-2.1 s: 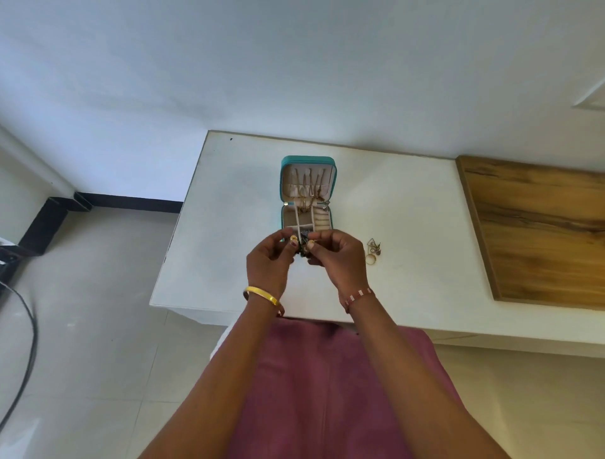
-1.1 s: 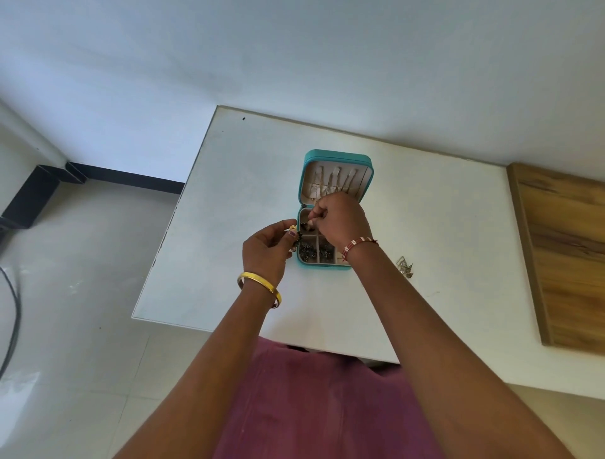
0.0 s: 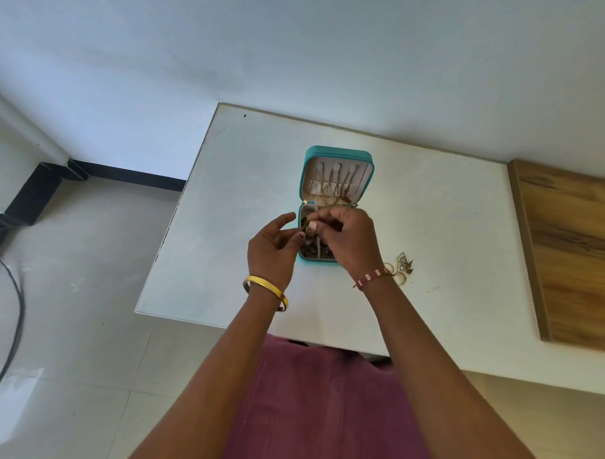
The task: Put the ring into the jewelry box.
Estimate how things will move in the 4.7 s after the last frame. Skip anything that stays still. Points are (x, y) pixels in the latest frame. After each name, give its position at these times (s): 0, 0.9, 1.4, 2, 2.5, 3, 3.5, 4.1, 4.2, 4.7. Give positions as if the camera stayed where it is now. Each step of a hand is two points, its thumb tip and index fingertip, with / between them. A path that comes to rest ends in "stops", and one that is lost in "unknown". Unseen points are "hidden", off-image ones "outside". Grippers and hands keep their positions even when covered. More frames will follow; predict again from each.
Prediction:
green and gold earring: (308, 230) (309, 216) stops
gold ring: hidden hidden (380, 290) (373, 292) (357, 294) (348, 295) (354, 257) (342, 252) stops
left hand: (301, 234)/(294, 213) (287, 260)/(292, 248) (323, 281)/(334, 273) (338, 300)/(349, 294) (346, 300)/(351, 290) (337, 296)/(341, 286) (312, 275)/(315, 264) (312, 275)/(318, 264) (312, 276)/(317, 264) (331, 286)/(340, 276)
right hand: (314, 221)/(310, 213) (313, 205)/(308, 202) (392, 273)/(387, 266) (378, 289)/(378, 282) (361, 293)/(358, 291) (350, 296)/(350, 283) (361, 260)/(359, 248) (353, 265)/(350, 254) (353, 266)/(349, 256) (392, 276)/(388, 264)

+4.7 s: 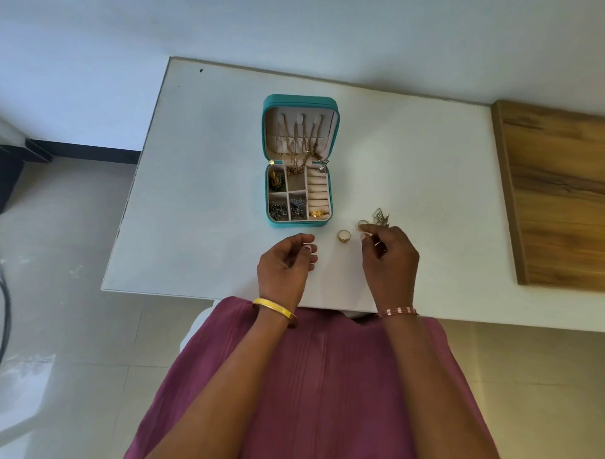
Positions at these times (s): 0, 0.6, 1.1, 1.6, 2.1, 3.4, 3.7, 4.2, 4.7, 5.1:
gold ring: (344, 236) (334, 244) (324, 249) (321, 249) (317, 249) (301, 239) (301, 239) (303, 238) (326, 202) (314, 206)
gold ring: (376, 235) (376, 235) (375, 236) (374, 238) (339, 238) (317, 200) stops
left hand: (304, 248)/(312, 237) (316, 249)/(322, 236) (317, 253)/(319, 241) (316, 253)/(317, 238) (313, 251)/(315, 241) (297, 241)/(297, 230) (297, 241)/(296, 230) (299, 242)/(300, 232) (290, 236)/(290, 224) (288, 237)/(292, 224)
right hand: (367, 233)/(362, 222) (336, 245)/(335, 244) (364, 238)/(361, 235) (369, 236)/(371, 235) (340, 235)/(345, 235) (324, 209)/(325, 203) (328, 210)/(321, 202) (305, 239)/(305, 226) (330, 199)/(327, 190) (331, 220)/(319, 205)

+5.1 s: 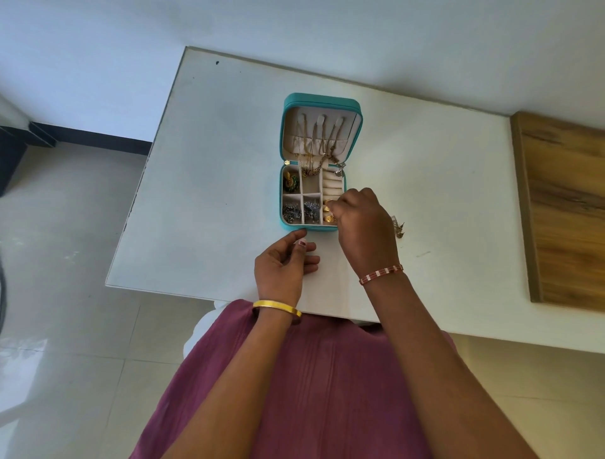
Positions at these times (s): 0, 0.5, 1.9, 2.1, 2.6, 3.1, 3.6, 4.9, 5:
gold ring: hidden hidden (328, 246) (328, 245) (327, 242) (332, 186) (331, 191) stops
left hand: (300, 240)/(304, 227) (301, 242)/(305, 227) (318, 246)/(318, 231) (318, 246)/(318, 230) (320, 245)/(317, 228) (301, 236)/(305, 230) stops
right hand: (343, 225)/(333, 209) (359, 229)/(349, 201) (329, 252)/(331, 243) (330, 250)/(330, 242) (329, 245)/(330, 237) (344, 184)/(341, 177) (345, 203)/(340, 194) (340, 187)/(343, 191) (338, 189)/(342, 192)

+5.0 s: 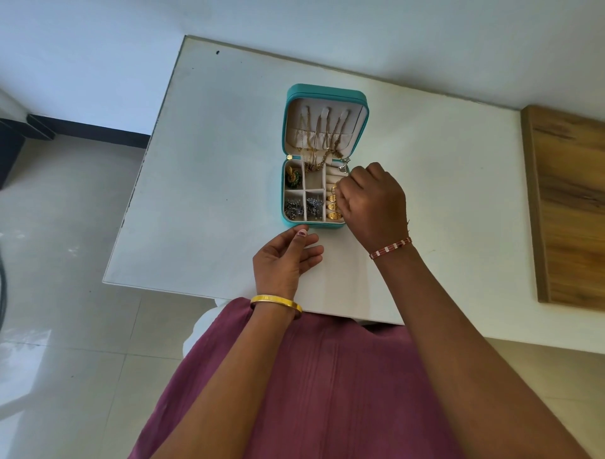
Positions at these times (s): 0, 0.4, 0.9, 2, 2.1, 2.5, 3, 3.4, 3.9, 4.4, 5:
triangular gold earring: hidden hidden hidden (400, 233) (405, 233) (360, 251) (356, 252) (355, 251) (303, 228) (288, 221) (293, 220)
triangular gold earring: (399, 220) (399, 220) (399, 220) (399, 220) (399, 220) (399, 220) (399, 220) (399, 221) (329, 224) (311, 171) (310, 171)
left hand: (304, 230)/(308, 226) (305, 231)/(309, 226) (304, 231)/(308, 226) (360, 250)/(366, 245) (358, 252)/(365, 248) (342, 242)/(361, 249) (348, 254)/(355, 250) (351, 253)/(356, 248) (303, 231)/(305, 222) (287, 225)/(288, 212) (295, 226)/(295, 213)
right hand: (342, 185)/(346, 188) (341, 183)/(345, 182) (353, 205)/(345, 193) (399, 237)/(400, 233) (401, 236)/(401, 234) (365, 254)/(361, 248) (400, 229)/(407, 215) (400, 227)/(400, 227) (331, 223)/(331, 217) (315, 173)/(315, 168) (332, 195)/(323, 184)

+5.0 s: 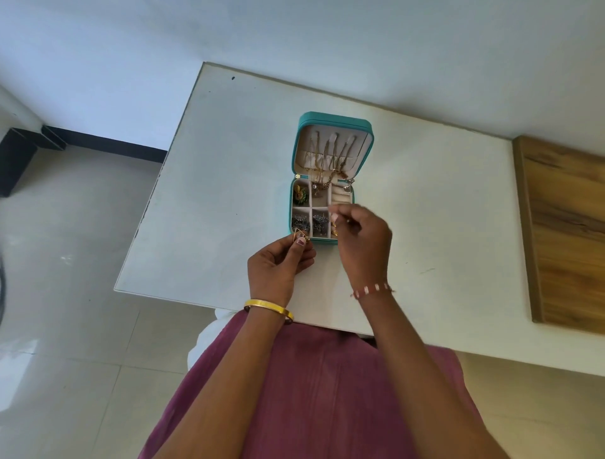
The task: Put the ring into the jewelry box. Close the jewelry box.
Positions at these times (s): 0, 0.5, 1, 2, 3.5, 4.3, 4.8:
teal jewelry box: (326, 179) (326, 179) (326, 179) (360, 217) (359, 216) (350, 242) (356, 241)
triangular gold earring: (301, 236) (309, 234) (320, 193) (351, 234) (351, 234) hidden hidden
left hand: (301, 242)/(302, 229) (305, 243)/(305, 227) (283, 235)/(294, 233) (315, 264)/(314, 254) (320, 273)/(321, 244) (318, 275)/(314, 249) (319, 274)/(316, 243)
right hand: (337, 213)/(329, 203) (318, 232)/(316, 226) (331, 188)/(327, 177) (374, 266)/(376, 261) (400, 189)/(393, 185) (379, 268)/(386, 231) (375, 260)/(391, 224)

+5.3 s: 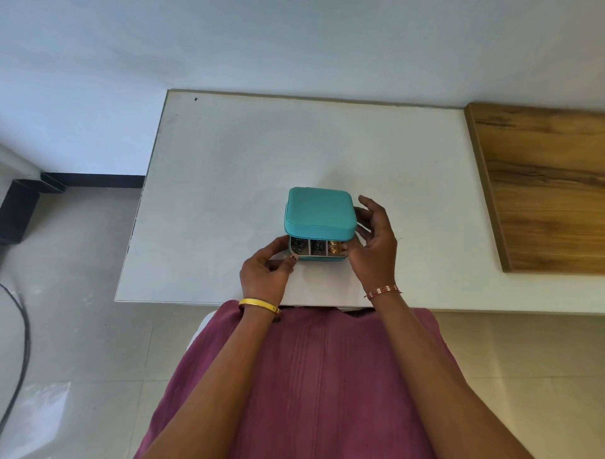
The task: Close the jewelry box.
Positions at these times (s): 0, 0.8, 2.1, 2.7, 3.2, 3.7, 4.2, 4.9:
left hand: (294, 257)/(286, 229) (293, 259)/(286, 237) (276, 203)/(292, 196) (279, 204)/(289, 202) (277, 211)/(284, 202) (268, 223)/(275, 215) (287, 268)/(291, 262) (321, 275)/(319, 271)
right hand: (341, 235)/(356, 200) (362, 246)/(346, 218) (329, 246)/(343, 225) (331, 246)/(344, 225) (330, 246)/(342, 227) (330, 241)/(341, 227) (332, 239)/(342, 224) (334, 260)/(338, 274)

